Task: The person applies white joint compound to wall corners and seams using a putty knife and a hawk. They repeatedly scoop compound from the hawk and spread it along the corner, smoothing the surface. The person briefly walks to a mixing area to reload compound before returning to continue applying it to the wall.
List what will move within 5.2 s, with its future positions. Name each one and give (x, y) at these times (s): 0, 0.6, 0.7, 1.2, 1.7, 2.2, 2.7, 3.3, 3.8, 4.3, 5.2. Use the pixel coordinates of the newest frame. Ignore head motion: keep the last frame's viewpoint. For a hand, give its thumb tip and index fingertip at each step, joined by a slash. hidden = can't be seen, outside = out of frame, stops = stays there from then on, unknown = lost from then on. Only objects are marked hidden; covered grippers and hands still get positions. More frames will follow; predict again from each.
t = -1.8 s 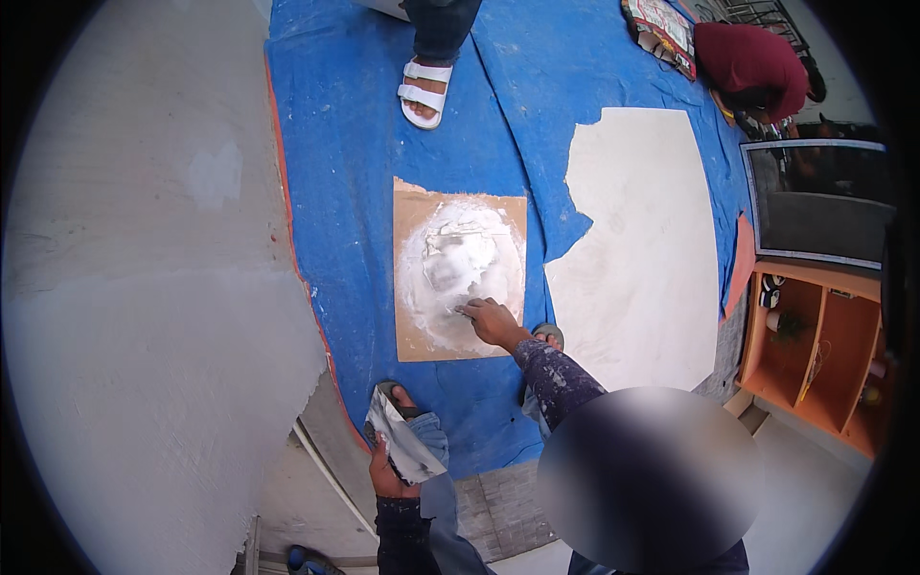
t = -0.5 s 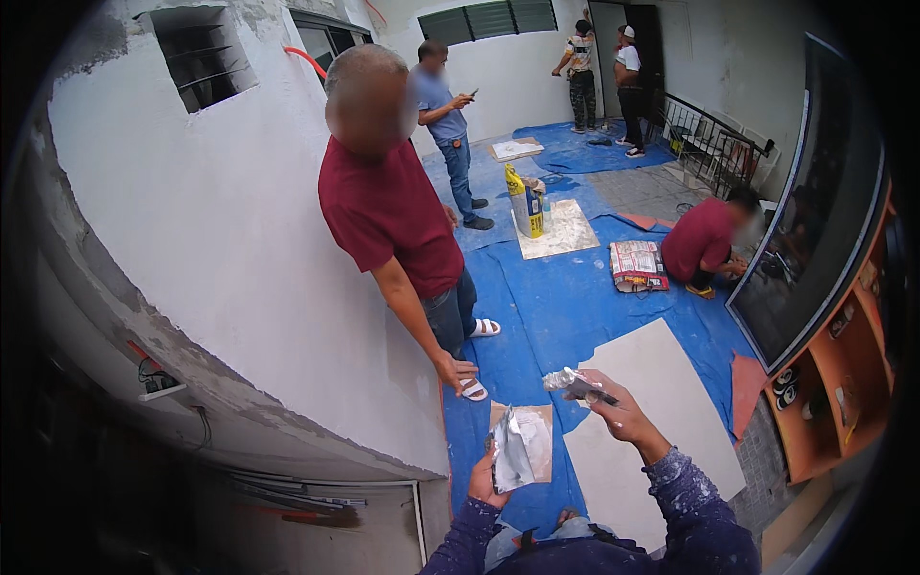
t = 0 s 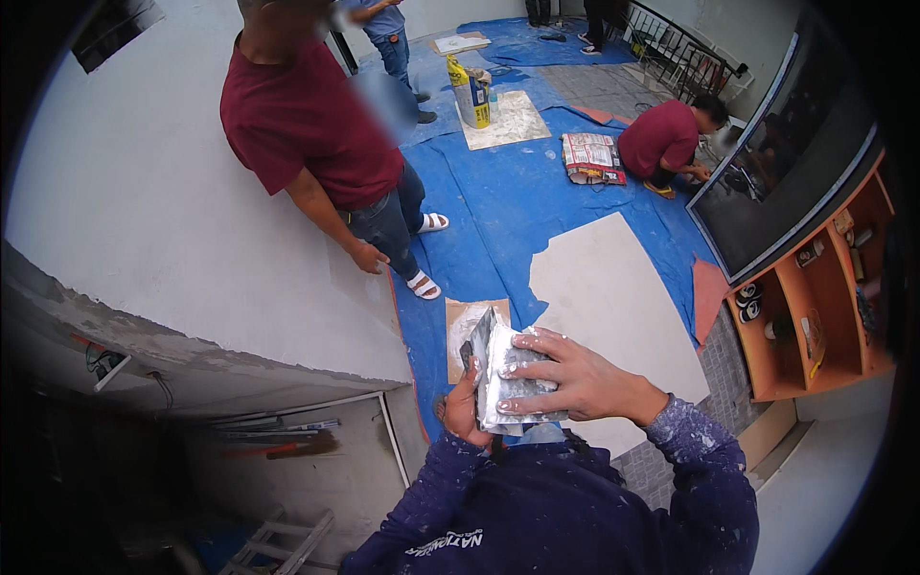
large metal plastering blade (hawk): (489, 368) (420, 373) (420, 377) (403, 385) (441, 379) (441, 378) (452, 385) (478, 402) (469, 458) (595, 475) (667, 425)
small metal putty knife: (523, 377) (542, 389) (531, 389) (501, 395) (505, 379) (503, 369) (550, 367) (704, 480) (715, 503) (738, 424) (689, 375)
brown mixing board with white compound: (476, 336) (476, 336) (476, 336) (476, 336) (476, 336) (480, 337) (515, 335) (708, 419) (729, 441) (720, 386) (656, 361)
left hand: (466, 360)/(498, 346) (402, 363)/(418, 357) (397, 366)/(412, 360) (393, 373)/(405, 363) (434, 371)/(440, 369) (434, 371)/(440, 369) (395, 381)/(404, 377) (467, 394)/(478, 374) (457, 450)/(467, 427) (580, 469)/(592, 461) (656, 421)/(661, 418)
right hand: (546, 405)/(504, 413) (540, 386)/(537, 385) (527, 385)/(526, 384) (503, 386)/(505, 390) (506, 372)/(517, 372) (505, 363)/(506, 367) (555, 361)/(554, 367) (713, 480)/(710, 480) (724, 506)/(721, 502) (748, 421)/(746, 426) (692, 369)/(690, 369)

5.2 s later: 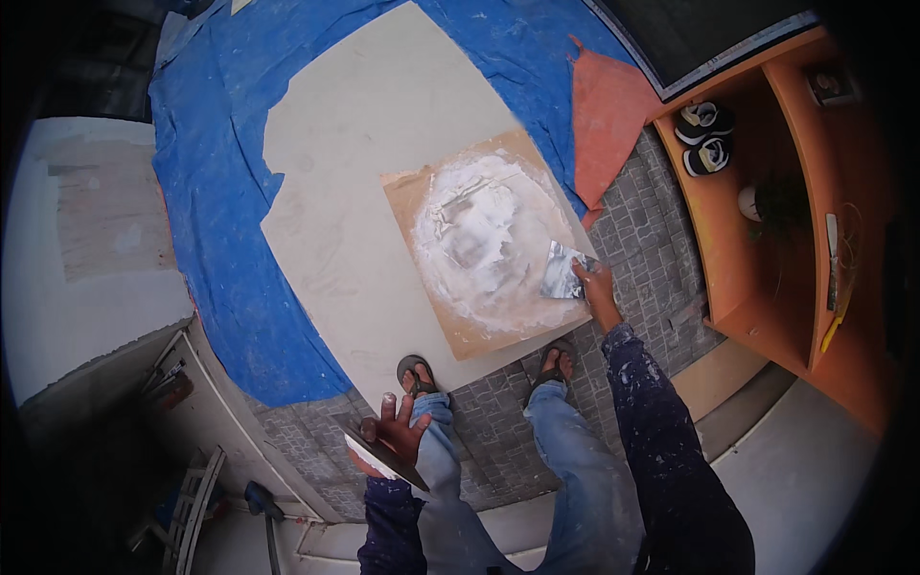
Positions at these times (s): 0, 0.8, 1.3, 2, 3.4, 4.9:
large metal plastering blade (hawk): (384, 459) (385, 435) (381, 424) (382, 425) (343, 431) hidden
small metal putty knife: (566, 272) (531, 195) (491, 246) (477, 215) (538, 473) hidden
left hand: (346, 449)/(364, 444) (369, 425)/(377, 428) (356, 416)/(375, 419) (356, 417)/(375, 418) (271, 404)/(312, 368) unknown
right hand: (572, 262)/(572, 259) (533, 200)/(535, 191) (503, 246)/(490, 240) (493, 226)/(483, 216) (543, 493)/(462, 464) unknown

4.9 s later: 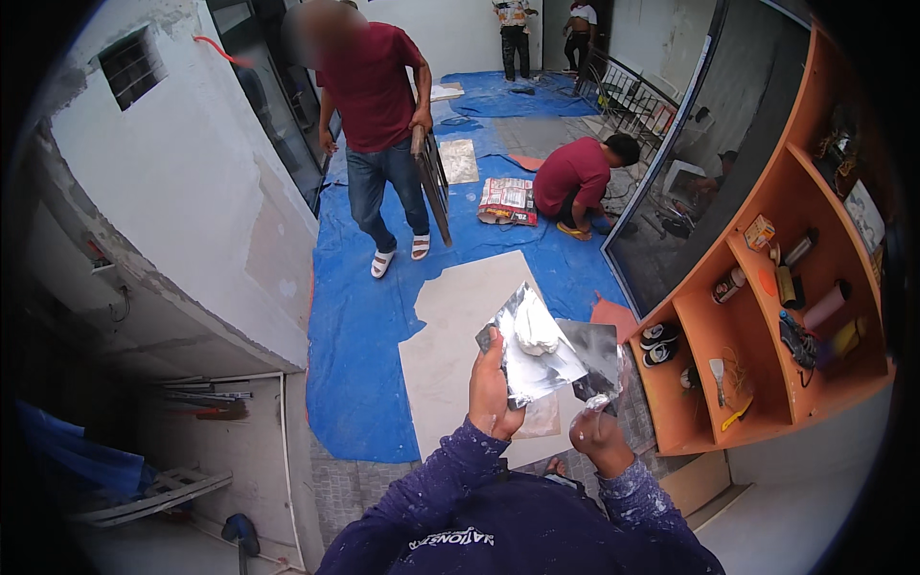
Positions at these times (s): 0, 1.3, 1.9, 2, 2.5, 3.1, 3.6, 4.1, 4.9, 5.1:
large metal plastering blade (hawk): (529, 346) (587, 469) (616, 491) (609, 485) (605, 464) (670, 509) (769, 531) hidden hidden hidden
small metal putty knife: (591, 362) (662, 500) (686, 477) (685, 472) (688, 501) (688, 564) (733, 566) hidden hidden hidden
left hand: (490, 331)/(516, 322) (578, 435)/(590, 446) (596, 470)/(607, 466) (590, 466)/(605, 462) (588, 443)/(605, 443) (680, 488)/(691, 483) (787, 504)/(784, 511) unknown
right hand: (576, 385)/(583, 346) (668, 488)/(659, 483) (690, 467)/(681, 467) (686, 462)/(677, 462) (693, 494)/(684, 490) (697, 569)/(699, 558) outside/(737, 565) unknown

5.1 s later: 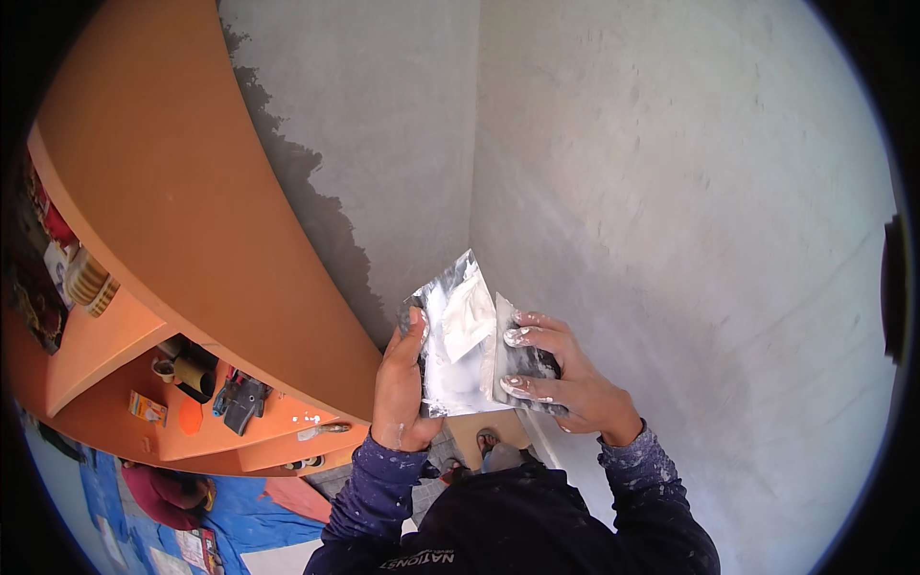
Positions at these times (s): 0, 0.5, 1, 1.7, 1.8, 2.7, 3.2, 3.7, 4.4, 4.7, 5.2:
large metal plastering blade (hawk): (454, 338) (452, 340) (399, 274) (395, 346) (393, 352) (371, 408) (374, 393) (376, 396) (387, 392) (405, 385) (402, 387)
small metal putty knife: (526, 356) (506, 344) (514, 302) (482, 355) (479, 356) (465, 329) (471, 316) (469, 308) (454, 302) (426, 379) (447, 374)
left hand: (415, 314)/(441, 302) (413, 314)/(441, 306) (361, 264)/(373, 255) (372, 335)/(378, 327) (371, 342)/(379, 333) (352, 401)/(360, 396) (358, 386)/(370, 377) (358, 389)/(370, 379) (369, 381)/(385, 372) (379, 374)/(395, 369) (375, 373)/(384, 372)
right hand: (527, 396)/(500, 385) (513, 377)/(474, 368) (535, 345)/(481, 326) (497, 353)/(482, 349) (495, 353)/(479, 351) (474, 329)/(469, 324) (477, 312)/(472, 308) (474, 300)/(470, 299) (450, 305)/(459, 295) (432, 395)/(415, 381) (467, 390)/(438, 383)

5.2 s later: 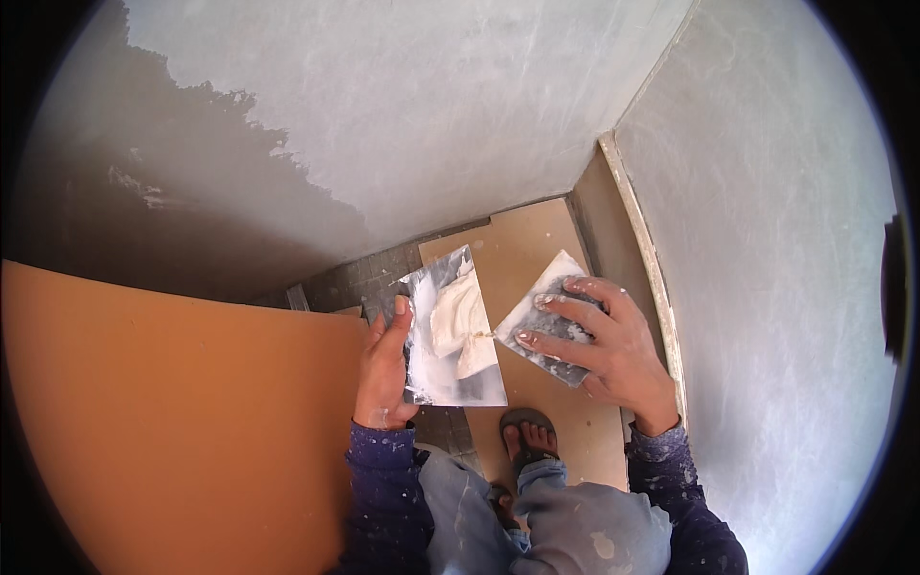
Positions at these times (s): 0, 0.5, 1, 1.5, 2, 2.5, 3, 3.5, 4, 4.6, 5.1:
large metal plastering blade (hawk): (451, 331) (406, 313) (417, 314) (378, 321) (372, 327) (383, 324) (386, 325) (387, 327) (398, 349) (387, 342) (386, 340)
small metal putty knife: (553, 319) (538, 356) (519, 333) (535, 245) (540, 219) (557, 176) (565, 151) (580, 128) (460, 311) (511, 282) (503, 343)
left hand: (397, 301)/(417, 295) (365, 295)/(384, 286) (368, 298)/(379, 292) (331, 304)/(335, 295) (325, 309)/(333, 302) (337, 304)/(348, 295) (341, 303)/(346, 294) (346, 304)/(350, 292) (377, 323)/(394, 309) (356, 317)/(382, 308) (350, 297)/(388, 288)
right hand: (588, 355)/(536, 340) (577, 388)/(515, 371) (564, 375)/(504, 350) (545, 245)/(536, 238) (555, 215)/(549, 211) (563, 165)/(565, 164) (551, 143)/(571, 156) (575, 115)/(572, 140) (471, 358)/(443, 340) (517, 285)/(508, 273) (529, 337)/(504, 317)

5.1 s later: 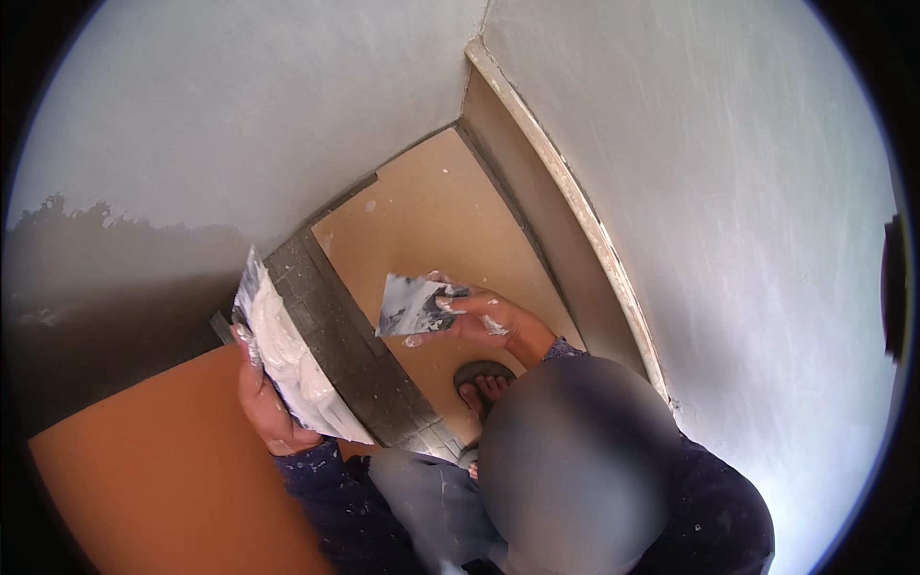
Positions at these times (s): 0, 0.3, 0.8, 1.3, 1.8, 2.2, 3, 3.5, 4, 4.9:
large metal plastering blade (hawk): (287, 359) (251, 346) (271, 196) (386, 331) (354, 334) (374, 356) (409, 354) (410, 351) (386, 331) (305, 323)
small metal putty knife: (417, 306) (422, 344) (497, 322) (602, 405) (540, 407) (547, 424) (582, 404) (571, 382) (580, 382) (498, 305)
left hand: (238, 332)/(269, 306) (206, 321)/(220, 275) (276, 214)/(285, 142) (308, 308)/(341, 266) (274, 317)/(319, 277) (298, 334)/(345, 300) (344, 311)/(387, 292) (344, 313)/(387, 295) (313, 299)/(355, 284) (241, 323)/(268, 290)
right hand: (440, 295)/(412, 275) (442, 344)/(423, 327) (506, 338)/(484, 310) (601, 420)/(593, 394) (550, 406)/(541, 395) (563, 423)/(556, 419) (596, 414)/(591, 390) (576, 397)/(572, 372) (584, 416)/(575, 379) (521, 321)/(506, 289)

